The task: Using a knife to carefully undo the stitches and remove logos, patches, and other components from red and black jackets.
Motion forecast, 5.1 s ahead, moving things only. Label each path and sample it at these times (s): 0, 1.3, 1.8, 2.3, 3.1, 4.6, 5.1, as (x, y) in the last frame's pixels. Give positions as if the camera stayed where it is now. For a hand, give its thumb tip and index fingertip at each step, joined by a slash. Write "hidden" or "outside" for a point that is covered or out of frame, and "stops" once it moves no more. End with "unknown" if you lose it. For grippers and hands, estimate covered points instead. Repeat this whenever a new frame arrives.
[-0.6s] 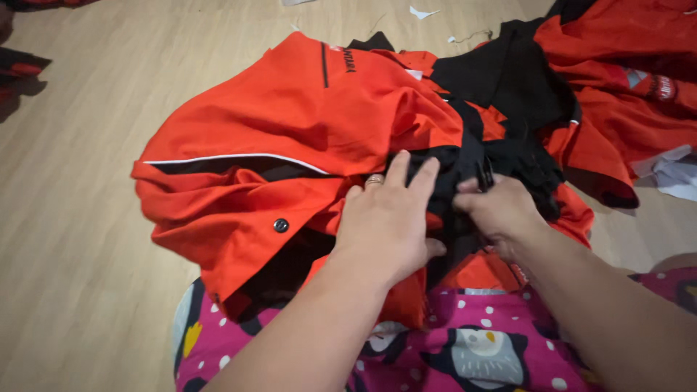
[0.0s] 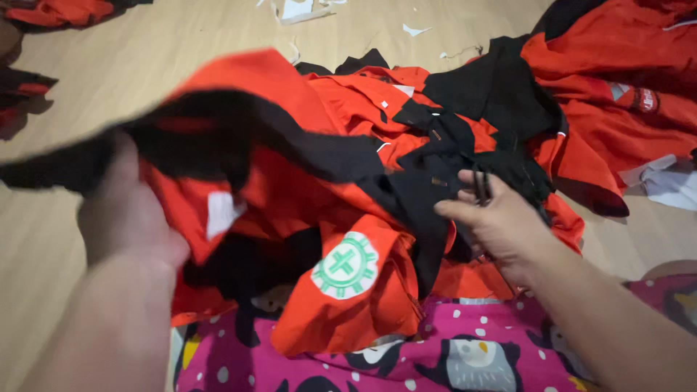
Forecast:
red and black jacket: (294, 201) (405, 204) (306, 203) (145, 326) stops
red and black jacket: (381, 120) (381, 120) (381, 120) (381, 120) (431, 159) (369, 188) (376, 186)
black thread snips: (481, 187) (415, 188) (395, 196) (477, 178) hidden (458, 187) (501, 153)
left hand: (124, 130)/(135, 142) (344, 213)/(328, 209) (289, 210)/(242, 194) (451, 225)/(443, 188) (524, 170)/(525, 196) (409, 145)/(404, 166) (417, 144)/(418, 166)
right hand: (439, 206)/(458, 179) (379, 214)/(390, 183) (395, 216)/(379, 179) (467, 189)/(463, 170) (568, 182)/(572, 184) (424, 205)/(436, 170) (479, 171)/(474, 166)

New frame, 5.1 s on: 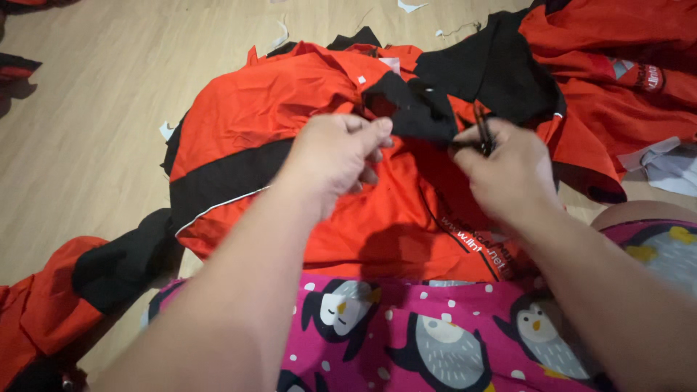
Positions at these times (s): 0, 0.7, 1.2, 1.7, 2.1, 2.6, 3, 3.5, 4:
black thread snips: (482, 133) (490, 94) (441, 207) (415, 188) (409, 173) (408, 156) (410, 154) (434, 203) (441, 177)
left hand: (388, 122)/(390, 147) (325, 103)/(331, 144) (372, 132)/(373, 150) (359, 108)/(375, 123) (359, 116)/(371, 133) (364, 116)/(376, 131) (361, 115)/(375, 130) (312, 207)/(299, 194) (418, 190)/(396, 173)
right hand: (459, 152)/(454, 147) (444, 107)/(446, 110) (427, 222)/(424, 186) (417, 137)/(379, 162) (405, 134)/(380, 164) (409, 123)/(383, 150) (408, 125)/(384, 151) (431, 227)/(434, 187) (431, 203)/(427, 190)

